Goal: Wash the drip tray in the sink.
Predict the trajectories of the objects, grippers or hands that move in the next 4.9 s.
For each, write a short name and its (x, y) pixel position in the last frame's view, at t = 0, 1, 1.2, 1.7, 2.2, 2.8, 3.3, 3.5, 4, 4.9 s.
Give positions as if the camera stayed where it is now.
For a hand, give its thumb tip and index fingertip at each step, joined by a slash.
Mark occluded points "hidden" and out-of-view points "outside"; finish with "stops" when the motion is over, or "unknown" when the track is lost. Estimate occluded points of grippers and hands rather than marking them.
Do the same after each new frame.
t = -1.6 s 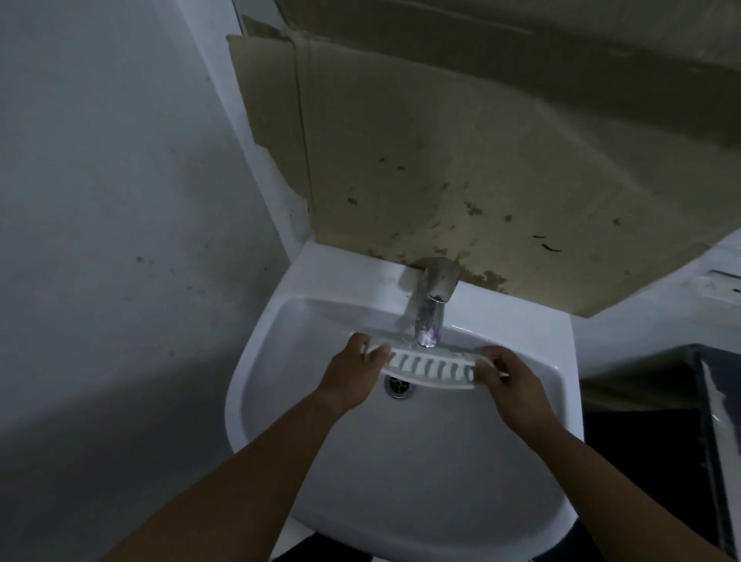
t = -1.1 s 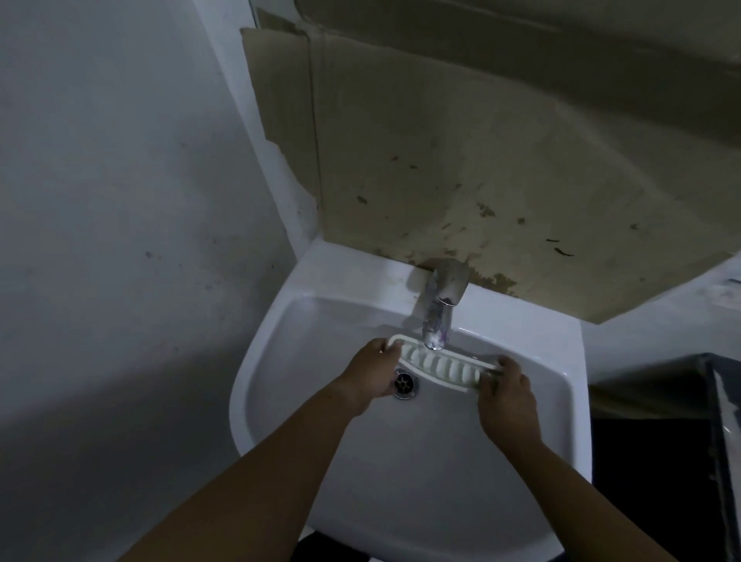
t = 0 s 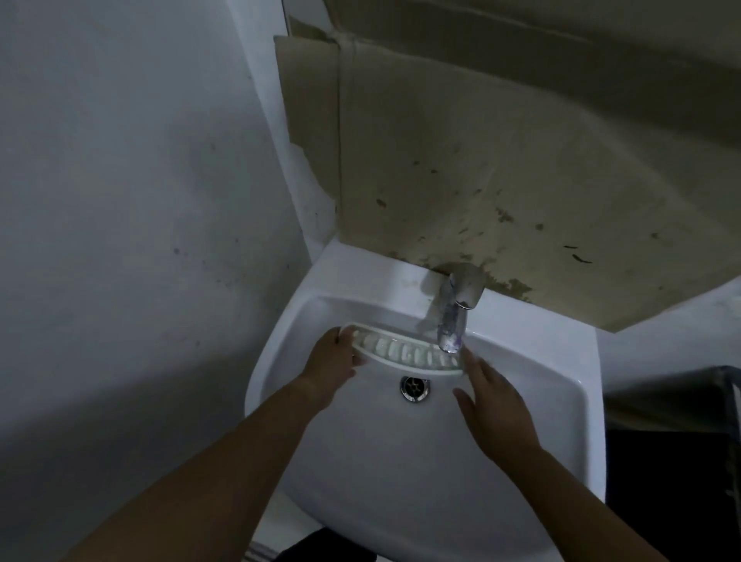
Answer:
white slotted drip tray: (405, 351) (451, 366) (460, 378) (456, 374) (446, 363) (385, 354) (441, 370) (446, 368) (434, 363) (404, 347)
left hand: (348, 329)/(361, 336) (396, 337)/(398, 360) (401, 343)/(399, 380) (418, 367)/(415, 367) (418, 349)/(388, 346) (346, 353)/(345, 342) (389, 349)/(388, 343) (396, 362)/(397, 342) (396, 351)/(390, 331) (370, 336)/(372, 335)
right hand: (458, 389)/(466, 349) (508, 364)/(501, 377) (518, 371)/(507, 406) (511, 388)/(511, 382) (490, 364)/(489, 375) (424, 375)/(429, 346) (476, 402)/(484, 379) (482, 401)/(498, 385) (456, 407)/(470, 363) (456, 348)/(469, 279)

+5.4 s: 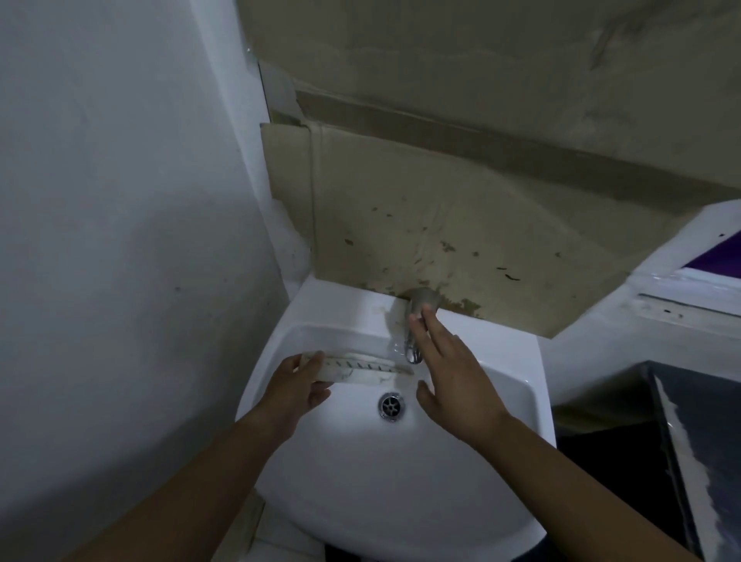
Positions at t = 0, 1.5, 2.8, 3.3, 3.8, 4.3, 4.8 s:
white slotted drip tray: (361, 371) (396, 387) (406, 389) (412, 372) (434, 350) (673, 431) outside
left hand: (321, 354)/(323, 357) (333, 368)/(330, 392) (325, 347)/(332, 343) (343, 358)/(348, 343) (345, 347)/(349, 333) (576, 460)/(574, 400) outside
right hand: (420, 382)/(415, 316) (454, 382)/(457, 413) (437, 422)/(448, 400) (460, 413)/(462, 378) (508, 370)/(526, 344) outside outside

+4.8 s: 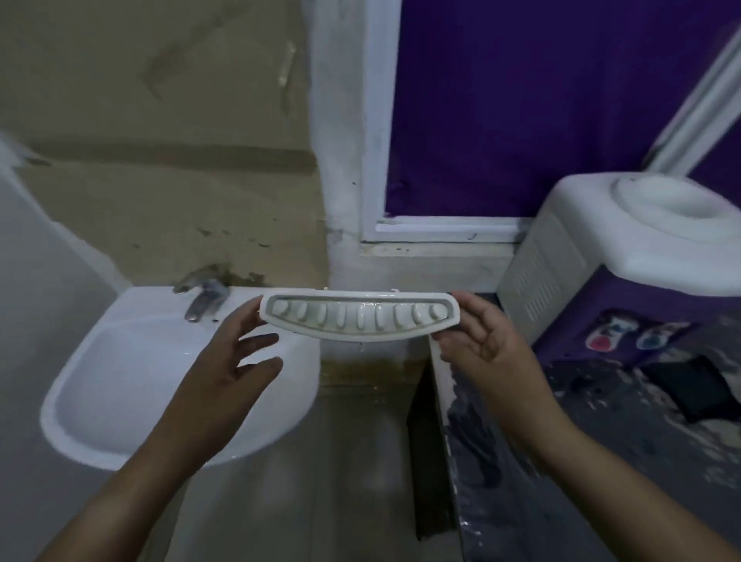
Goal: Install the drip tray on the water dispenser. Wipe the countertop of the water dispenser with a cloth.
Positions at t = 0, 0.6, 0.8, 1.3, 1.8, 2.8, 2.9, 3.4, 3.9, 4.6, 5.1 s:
white slotted drip tray: (359, 315) (507, 401) (575, 400) (644, 383) (602, 369) (601, 368) (598, 367) (592, 369) stops
black cloth: (695, 387) (695, 387) (695, 387) (695, 387) (695, 387) (695, 387) (695, 387) (695, 387) (697, 391) (675, 395) (680, 401)
left hand: (278, 356)/(276, 293) (425, 449)/(433, 388) (518, 439)/(526, 388) (632, 408)/(615, 382) (604, 391)/(580, 366) (610, 388)/(579, 369) (617, 399)/(583, 368) (604, 408)/(571, 366) (647, 415)/(624, 400) (707, 402)/(678, 392) (702, 397)/(674, 390)
right hand: (444, 342)/(448, 300) (595, 435)/(599, 396) (652, 434)/(650, 402) (686, 389)/(677, 374) (646, 378)/(635, 361) (640, 404)/(639, 361) (642, 416)/(636, 370) (636, 425)/(629, 375) (692, 398)/(683, 372) (716, 400)/(723, 407) (724, 400)/(702, 388)

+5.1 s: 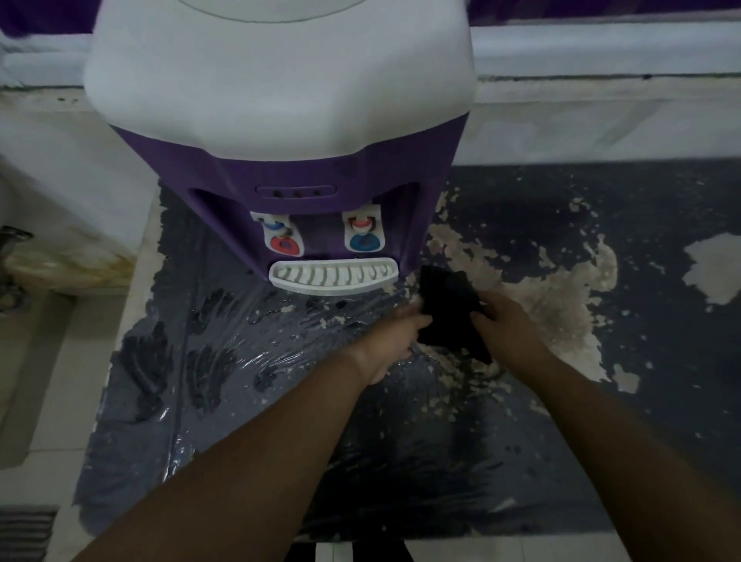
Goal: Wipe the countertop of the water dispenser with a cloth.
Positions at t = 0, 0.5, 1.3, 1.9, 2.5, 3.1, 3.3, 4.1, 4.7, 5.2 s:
black cloth: (452, 312) (436, 356) (413, 311) (255, 368) (171, 377) (398, 331) (264, 319) (352, 329) (199, 425) (347, 312)
left hand: (431, 313)/(425, 301) (402, 295)/(431, 304) (171, 381)/(162, 339) (139, 379)/(133, 344) (125, 377)/(123, 342) (132, 373)/(125, 341) (118, 374)/(113, 342) (116, 371)/(112, 339) (133, 371)/(124, 338) (159, 380)/(129, 343)
right hand: (475, 315)/(464, 298) (410, 356)/(422, 312) (396, 316)/(417, 294) (253, 388)/(260, 355) (172, 394)/(184, 362) (378, 343)/(397, 326) (252, 342)/(267, 317) (326, 349)/(351, 322) (217, 458)/(203, 420) (328, 336)/(352, 308)

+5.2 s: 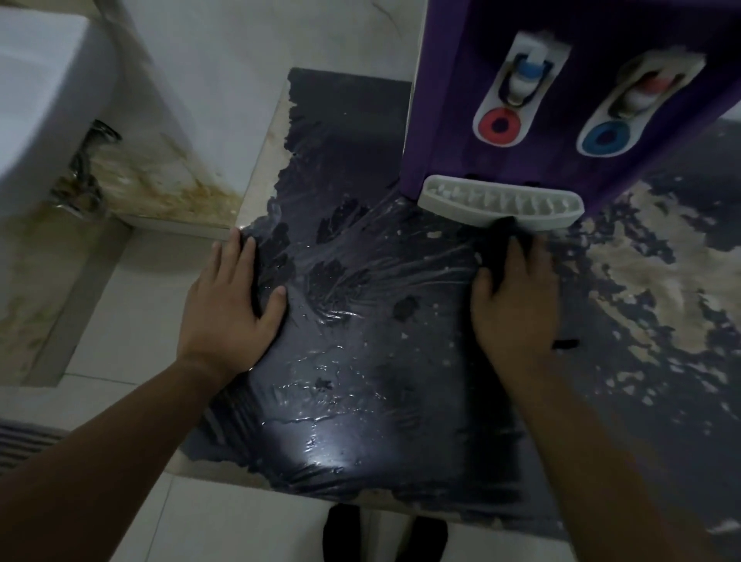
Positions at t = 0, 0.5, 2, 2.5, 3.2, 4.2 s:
black cloth: (506, 251) (293, 395) (678, 285) (376, 347) outside outside
left hand: (280, 287)/(248, 239) (266, 276)/(248, 237) (285, 302)/(267, 266) (286, 303)/(269, 267) (397, 303)/(397, 284) outside
right hand: (487, 273)/(515, 246) (315, 441)/(295, 384) (662, 304)/(675, 272) (391, 385)/(373, 337) outside outside

